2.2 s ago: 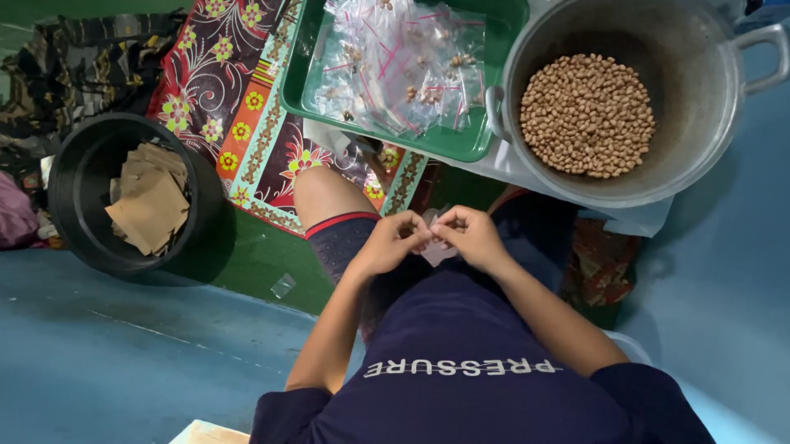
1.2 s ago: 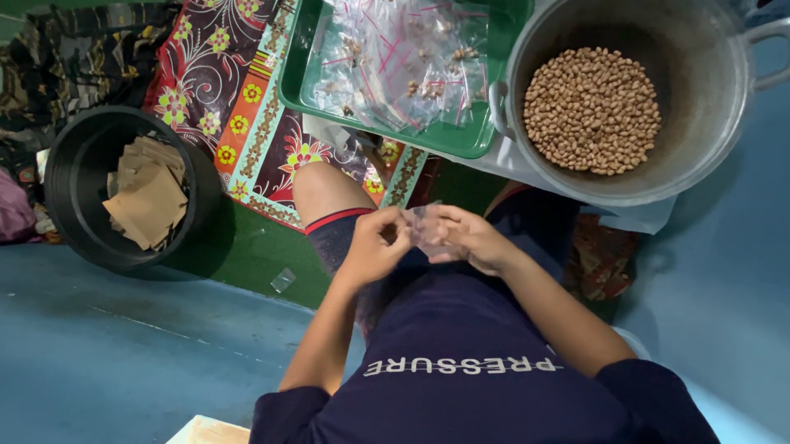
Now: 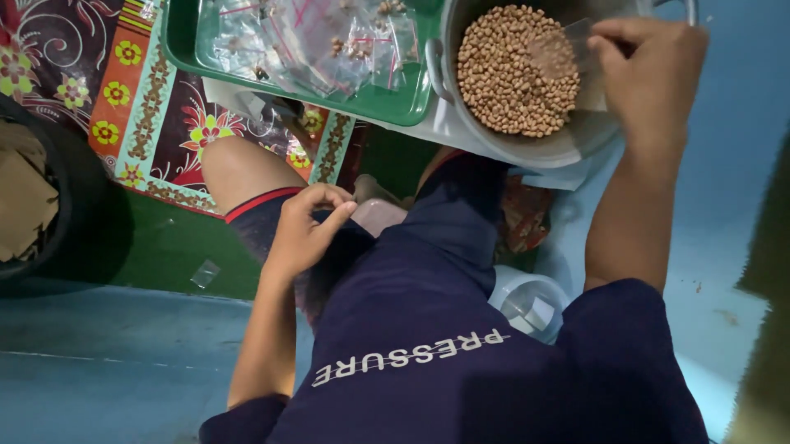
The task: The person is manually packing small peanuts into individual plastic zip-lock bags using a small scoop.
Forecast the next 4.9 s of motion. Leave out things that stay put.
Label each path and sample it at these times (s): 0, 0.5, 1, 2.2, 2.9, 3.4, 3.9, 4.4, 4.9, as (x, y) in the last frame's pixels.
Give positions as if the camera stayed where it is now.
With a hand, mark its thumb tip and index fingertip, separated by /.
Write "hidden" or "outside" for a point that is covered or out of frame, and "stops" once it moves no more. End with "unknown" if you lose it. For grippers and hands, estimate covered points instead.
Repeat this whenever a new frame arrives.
small clear zip-lock bag: hidden hidden hidden (304, 5) (368, 215) (366, 186) (368, 175) (355, 181) (364, 188)
left hand: (352, 204)/(341, 213) (352, 200)/(341, 211) (351, 195)/(343, 198) (289, 52)/(295, 24) (377, 206)/(378, 178) (358, 198)/(356, 186) (345, 178)/(349, 167) (361, 193)/(358, 188) (377, 214)/(371, 208)
right hand: (594, 34)/(594, 26) outside outside (392, 223)/(378, 188) (375, 201)/(370, 195) (383, 182)/(382, 172) (379, 183)/(381, 169) (372, 194)/(376, 180) (373, 199)/(373, 194)

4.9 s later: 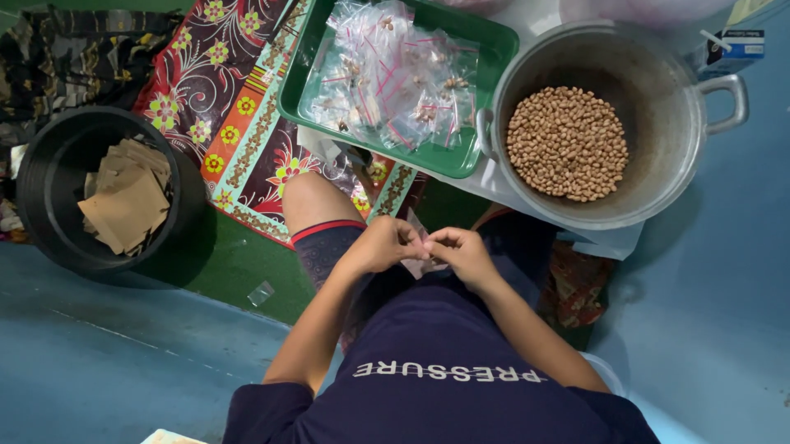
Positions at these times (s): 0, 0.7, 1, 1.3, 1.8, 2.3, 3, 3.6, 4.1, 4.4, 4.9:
small clear zip-lock bag: (418, 234) (429, 238) (425, 235) (430, 245) (504, 198) (571, 156) hidden hidden hidden hidden hidden
small clear zip-lock bag: hidden hidden hidden hidden hidden hidden hidden hidden hidden (366, 119) (390, 146)
left hand: (427, 259)/(422, 253) (421, 236)/(421, 238) (416, 237)/(411, 237) (414, 247)/(413, 239) (422, 247)/(415, 235) (417, 246)/(417, 242) (413, 242)/(412, 238) (390, 154)/(378, 133) (371, 127)/(366, 119) (376, 113)/(354, 111) (391, 163)/(377, 145)
right hand: (425, 246)/(426, 241) (432, 239)/(434, 234) (432, 237)/(435, 230) (435, 243)/(427, 224) (547, 208)/(539, 206) (597, 147)/(605, 138) outside (453, 285)/(438, 263) (432, 275)/(431, 269) (425, 258)/(423, 252) (431, 260)/(438, 207)

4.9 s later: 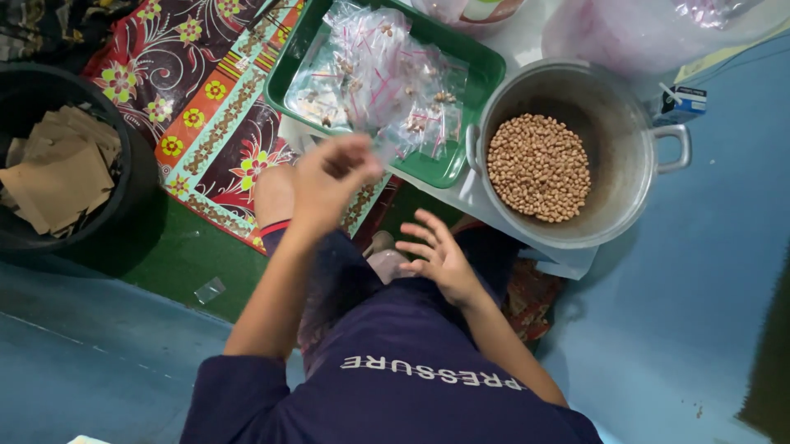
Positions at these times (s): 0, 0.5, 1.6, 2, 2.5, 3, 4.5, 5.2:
small clear zip-lock bag: (384, 149) (403, 223) (400, 235) (406, 249) (409, 237) (428, 235) hidden hidden
left hand: (383, 167)/(370, 147) (387, 223)/(387, 211) (407, 258)/(401, 254) (407, 249)/(402, 252) (396, 243)/(400, 229) (412, 239)/(407, 228) (374, 230)/(372, 227) (377, 101)/(373, 83)
right hand: (409, 266)/(419, 215) (420, 235)/(419, 225) (406, 248)/(408, 244) (412, 249)/(415, 245) (416, 244)/(420, 217) (459, 238)/(461, 224) (661, 110)/(637, 102) (448, 252)/(452, 252)

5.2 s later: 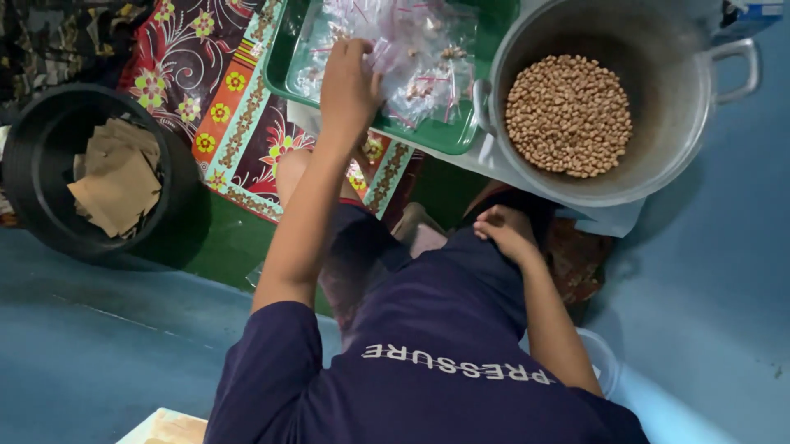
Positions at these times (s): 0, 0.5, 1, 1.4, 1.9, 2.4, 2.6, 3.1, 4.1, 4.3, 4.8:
small clear zip-lock bag: (384, 55) (369, 88) (412, 211) (420, 204) (419, 204) (424, 206) (424, 207) (427, 208) (421, 220) stops
left hand: (378, 72)/(371, 53) (371, 120)/(362, 106) (402, 213)/(401, 208) (407, 203)/(409, 197) (405, 211)/(405, 204) (407, 213)/(408, 207) (407, 213)/(408, 207) (410, 214)/(408, 210) (423, 234)/(420, 232) stops
right hand: (474, 223)/(479, 222) (445, 234)/(447, 210) (426, 214)/(424, 206) (442, 208)/(440, 199) (443, 203)/(442, 194) (446, 206)/(445, 197) (446, 206)/(445, 197) (447, 206)/(447, 196) (425, 225)/(428, 218) (420, 232)/(425, 223) (428, 224)/(429, 217)

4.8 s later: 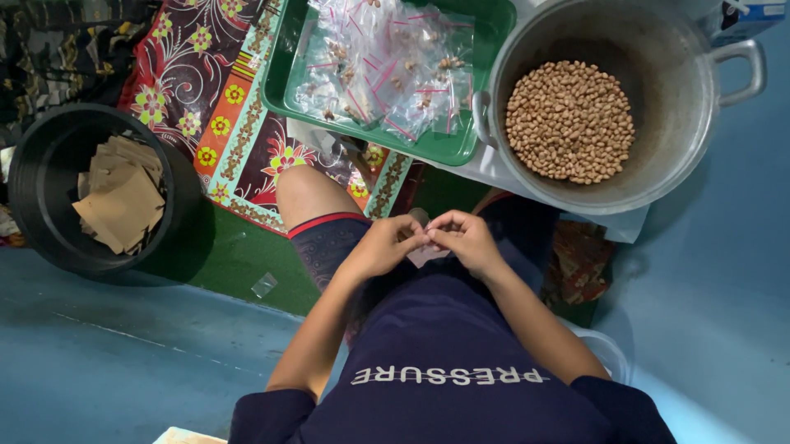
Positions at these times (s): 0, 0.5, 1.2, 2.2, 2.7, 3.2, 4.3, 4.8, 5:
small clear zip-lock bag: (426, 234) (426, 235) (424, 232) (564, 178) (595, 122) hidden hidden hidden hidden
left hand: (428, 242)/(424, 241) (426, 242)/(423, 241) (421, 231)/(419, 228) (379, 211)/(373, 201) (366, 223)/(359, 218) (388, 222)/(389, 222) (435, 227)/(422, 234) stops
right hand: (429, 234)/(430, 226) (429, 233)/(429, 226) (432, 235)/(436, 234) (622, 190)/(612, 195) (630, 99)/(635, 93) outside (525, 265)/(510, 245) (530, 264)/(509, 245) (522, 266)/(500, 247)

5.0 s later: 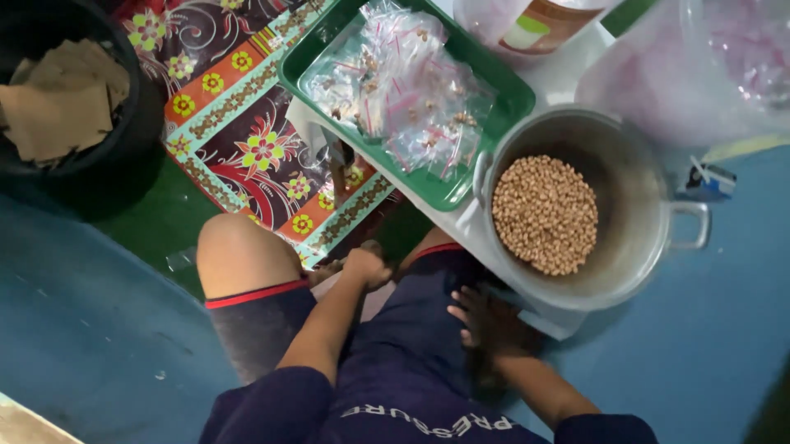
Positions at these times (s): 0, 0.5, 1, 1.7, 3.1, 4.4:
small clear zip-lock bag: hidden hidden hidden hidden (376, 151) (357, 280)
left hand: (392, 271)/(377, 272) (393, 268)/(378, 262) (342, 229)/(329, 224) (401, 300)/(388, 285) (367, 160)/(374, 178) (342, 292)/(339, 277)
right hand: (459, 336)/(446, 309) (467, 362)/(456, 327) (472, 374)/(461, 337) (465, 387)/(458, 354) (451, 331)/(455, 314) (377, 287)/(381, 276)

